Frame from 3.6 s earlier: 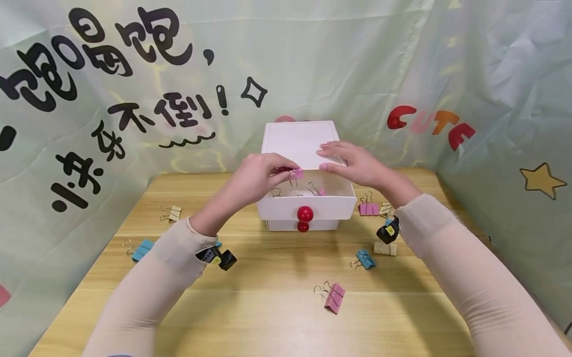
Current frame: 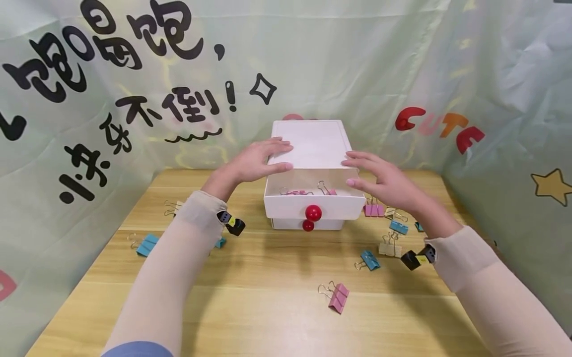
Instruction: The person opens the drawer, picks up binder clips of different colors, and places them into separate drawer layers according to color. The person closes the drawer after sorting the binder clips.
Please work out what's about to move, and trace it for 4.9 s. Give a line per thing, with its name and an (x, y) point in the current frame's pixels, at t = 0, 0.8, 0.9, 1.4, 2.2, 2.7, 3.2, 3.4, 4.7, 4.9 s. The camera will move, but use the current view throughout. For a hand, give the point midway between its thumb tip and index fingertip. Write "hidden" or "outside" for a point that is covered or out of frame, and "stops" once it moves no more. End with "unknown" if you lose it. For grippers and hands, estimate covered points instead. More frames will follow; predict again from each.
right hand: (350, 174) (372, 199) (373, 203) (376, 225) (353, 272) (344, 292) (338, 298) (337, 301) (338, 296) (339, 293)

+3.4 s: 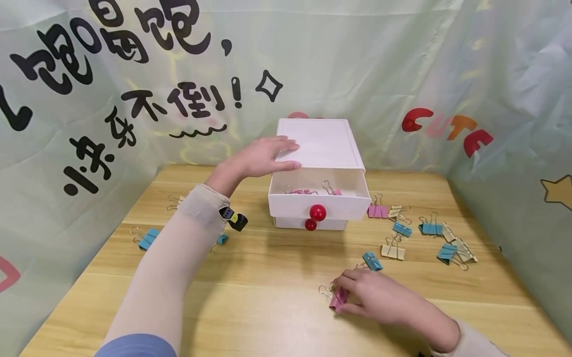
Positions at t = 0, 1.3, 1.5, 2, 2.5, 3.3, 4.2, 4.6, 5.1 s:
pink binder clip: (338, 298) (339, 291) (339, 288) (340, 274) (342, 247) (350, 185) (346, 182) (342, 186) (343, 187)
right hand: (339, 301) (341, 296) (342, 293) (340, 279) (342, 252) (353, 193) (350, 189) (351, 183) (361, 182)

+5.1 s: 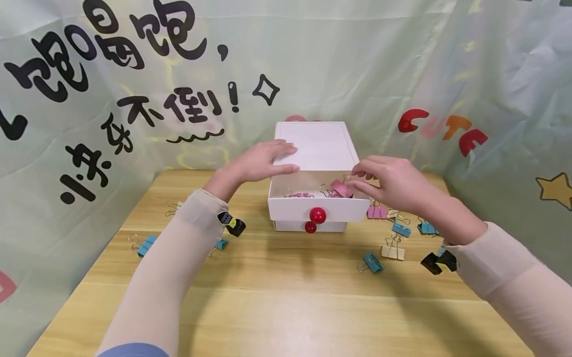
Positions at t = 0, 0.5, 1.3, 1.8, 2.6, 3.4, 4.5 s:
pink binder clip: (377, 211) (377, 211) (377, 211) (377, 211) (373, 214) (369, 212) (394, 204)
right hand: (359, 184) (375, 192) (381, 202) (384, 203) (382, 206) (373, 218) (392, 210)

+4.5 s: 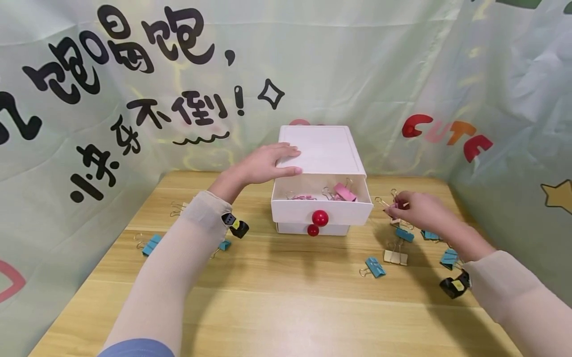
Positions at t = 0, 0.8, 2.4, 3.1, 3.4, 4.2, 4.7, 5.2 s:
pink binder clip: (396, 206) (404, 190) (339, 184) (313, 184) (305, 186) (292, 187) stops
right hand: (395, 214) (405, 198) (345, 189) (319, 185) (318, 186) (337, 180) (367, 177) (355, 204)

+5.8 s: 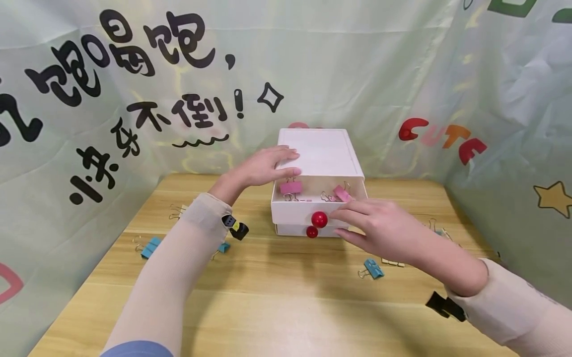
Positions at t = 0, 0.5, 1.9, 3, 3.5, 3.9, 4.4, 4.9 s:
white drawer with red knob: (320, 206) (320, 206) (319, 206) (318, 188) stops
right hand: (337, 227) (327, 232) (325, 227) (322, 198) (323, 195) (321, 193) (323, 207) (321, 221)

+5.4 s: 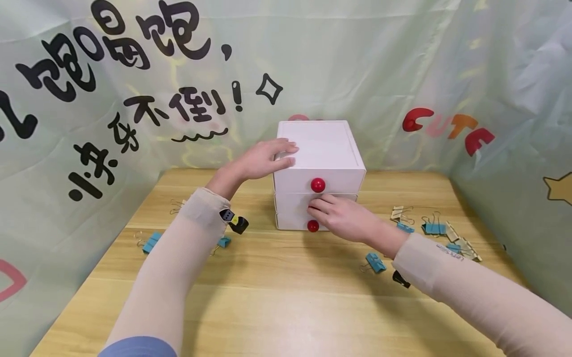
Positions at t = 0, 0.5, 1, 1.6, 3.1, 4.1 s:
white drawer with red knob: (316, 205) (316, 205) (316, 205) (315, 205) (316, 211) (317, 222)
right hand: (318, 214) (318, 212) (319, 216) (317, 212) (318, 213) (320, 238)

